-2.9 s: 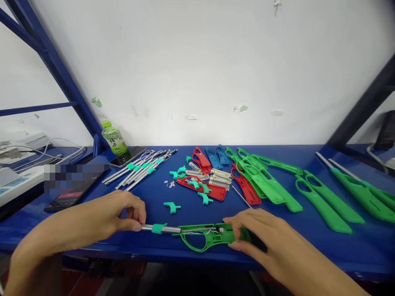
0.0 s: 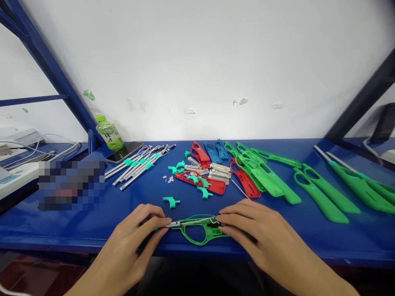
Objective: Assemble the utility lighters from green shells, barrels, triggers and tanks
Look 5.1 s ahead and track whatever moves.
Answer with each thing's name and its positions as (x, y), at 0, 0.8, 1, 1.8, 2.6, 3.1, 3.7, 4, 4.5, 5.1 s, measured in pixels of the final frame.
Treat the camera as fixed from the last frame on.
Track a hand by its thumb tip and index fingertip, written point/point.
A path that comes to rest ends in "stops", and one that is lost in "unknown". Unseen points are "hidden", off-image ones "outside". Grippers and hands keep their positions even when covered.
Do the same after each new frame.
green lighter shell half: (210, 229) (207, 231) (208, 232) (207, 236) (213, 222) (214, 225) (211, 217) stops
metal barrel with teal collar and wires: (170, 224) (172, 216) (186, 212) (183, 214) (187, 212) (169, 225) (175, 226) (175, 221) stops
left hand: (163, 228)/(173, 226) (165, 222)/(180, 210) (162, 222)/(185, 205) (163, 225)/(183, 215) (165, 223)/(187, 214) (174, 230)/(182, 213) (174, 230)/(182, 221) (172, 225)/(180, 218) (170, 224)/(180, 215) (168, 223)/(182, 215)
right hand: (222, 226)/(214, 228) (218, 230)/(210, 222) (218, 230)/(211, 221) (212, 231)/(210, 221) (216, 213)/(211, 214) (220, 216)/(221, 222) (220, 225)/(214, 226) (220, 223)/(215, 224) (218, 217)/(215, 220) (215, 215)/(218, 219)

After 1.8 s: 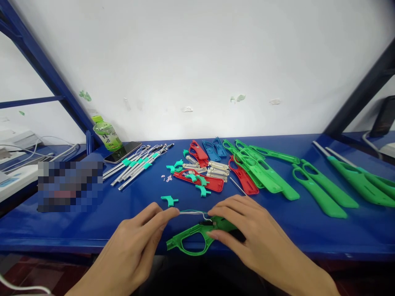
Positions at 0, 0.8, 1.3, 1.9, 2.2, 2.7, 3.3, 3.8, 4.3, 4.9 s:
green lighter shell half: (205, 234) (210, 220) (211, 223) (209, 215) stops
metal barrel with teal collar and wires: (180, 213) (185, 211) (167, 224) (172, 225) (172, 220) (173, 218) (173, 219) (173, 218) (163, 218) (156, 218)
teal plastic trigger: (170, 201) (170, 201) (170, 201) (170, 201) (170, 201) (170, 201) (170, 201) (170, 201) (170, 201) (185, 205)
left hand: (160, 224)/(180, 213) (163, 222)/(184, 213) (172, 229)/(179, 212) (172, 229)/(180, 220) (170, 224)/(177, 217) (167, 223)/(178, 214) (166, 222)/(180, 214) (167, 222)/(180, 213) (162, 199)/(166, 188) (172, 201)/(172, 207)
right hand: (210, 229)/(207, 219) (214, 211)/(209, 212) (218, 214)/(218, 220) (218, 223)/(212, 224) (217, 220)/(213, 222) (215, 215)/(212, 218) (213, 212)/(216, 216) (213, 216)/(214, 221) (215, 218)/(214, 219) (216, 214)/(213, 218)

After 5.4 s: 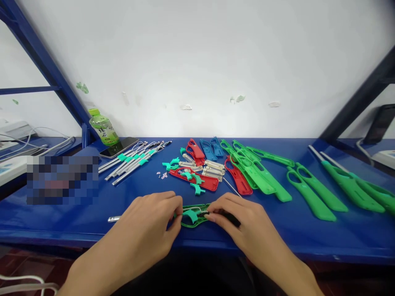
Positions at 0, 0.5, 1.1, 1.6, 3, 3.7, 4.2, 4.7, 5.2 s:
left hand: (174, 213)/(174, 225) (177, 211)/(175, 223) (179, 208)/(182, 219) (178, 207)/(181, 213) (172, 205)/(180, 214) (173, 212)/(181, 220) (172, 211)/(184, 219) stops

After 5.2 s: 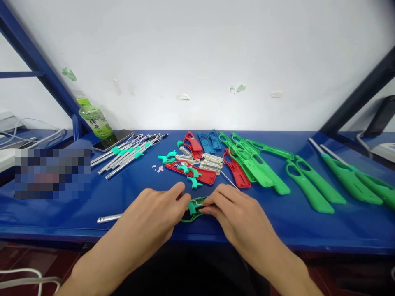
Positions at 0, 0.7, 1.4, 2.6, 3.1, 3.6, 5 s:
metal barrel with teal collar and wires: (115, 217) (120, 214) (119, 214) (117, 214) (118, 213) (119, 211) (123, 212)
left hand: (165, 207)/(180, 213) (163, 210)/(183, 209) (163, 208)/(183, 211) (166, 203)/(181, 213) (168, 202)/(182, 211) (174, 198)/(182, 210) (166, 204)/(179, 210)
right hand: (204, 205)/(206, 211) (204, 204)/(204, 212) (203, 206)/(206, 213) (203, 207)/(205, 213) (205, 206)/(202, 210) (205, 207)/(202, 212) (223, 211)/(202, 200)

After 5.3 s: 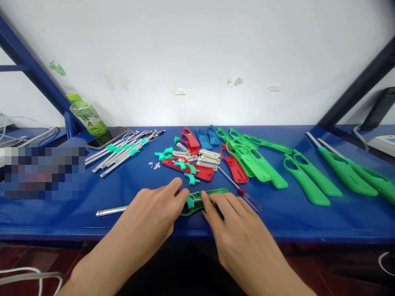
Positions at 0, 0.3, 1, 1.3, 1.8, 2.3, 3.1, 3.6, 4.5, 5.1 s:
metal barrel with teal collar and wires: (118, 210) (125, 209) (113, 212) (111, 213) (121, 201) stops
left hand: (163, 201)/(175, 208) (160, 208)/(177, 207) (162, 200)/(188, 201) (165, 199)/(187, 202) (162, 199)/(188, 200) (165, 197)/(187, 200) (169, 196)/(188, 200) (174, 199)/(188, 201) (176, 200)/(187, 202) (171, 198)/(186, 202)
right hand: (218, 216)/(200, 193) (211, 221)/(201, 194) (225, 219)/(200, 194) (213, 205)/(199, 203) (203, 200)/(196, 205) (200, 198)/(194, 205) (201, 198)/(196, 208) (201, 201)/(195, 207) (207, 204)/(190, 204) (201, 203)/(193, 209)

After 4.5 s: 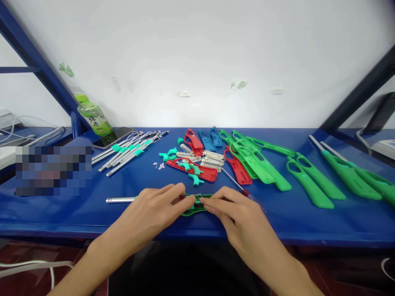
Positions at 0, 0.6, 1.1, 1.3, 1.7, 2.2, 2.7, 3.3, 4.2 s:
metal barrel with teal collar and wires: (128, 200) (129, 198) (129, 198) (129, 199) (127, 200) (127, 200) (126, 200) (110, 201) (122, 199)
teal plastic trigger: (196, 201) (194, 203) (194, 203) (195, 201) (192, 203) (193, 203) (192, 203) (187, 202) (188, 203)
left hand: (182, 200)/(192, 202) (177, 197)/(191, 202) (177, 197)/(190, 203) (178, 198)/(190, 203) (177, 196)/(190, 202) (176, 199)/(192, 201) (169, 197)/(191, 201) (168, 199)/(176, 193) (175, 200)/(184, 195)
right hand: (212, 204)/(195, 204) (206, 203)/(198, 209) (210, 201)/(200, 208) (212, 200)/(201, 208) (210, 200)/(201, 207) (213, 213)/(200, 197) (216, 219)/(199, 196) (204, 212)/(198, 194) (209, 209)/(195, 199)

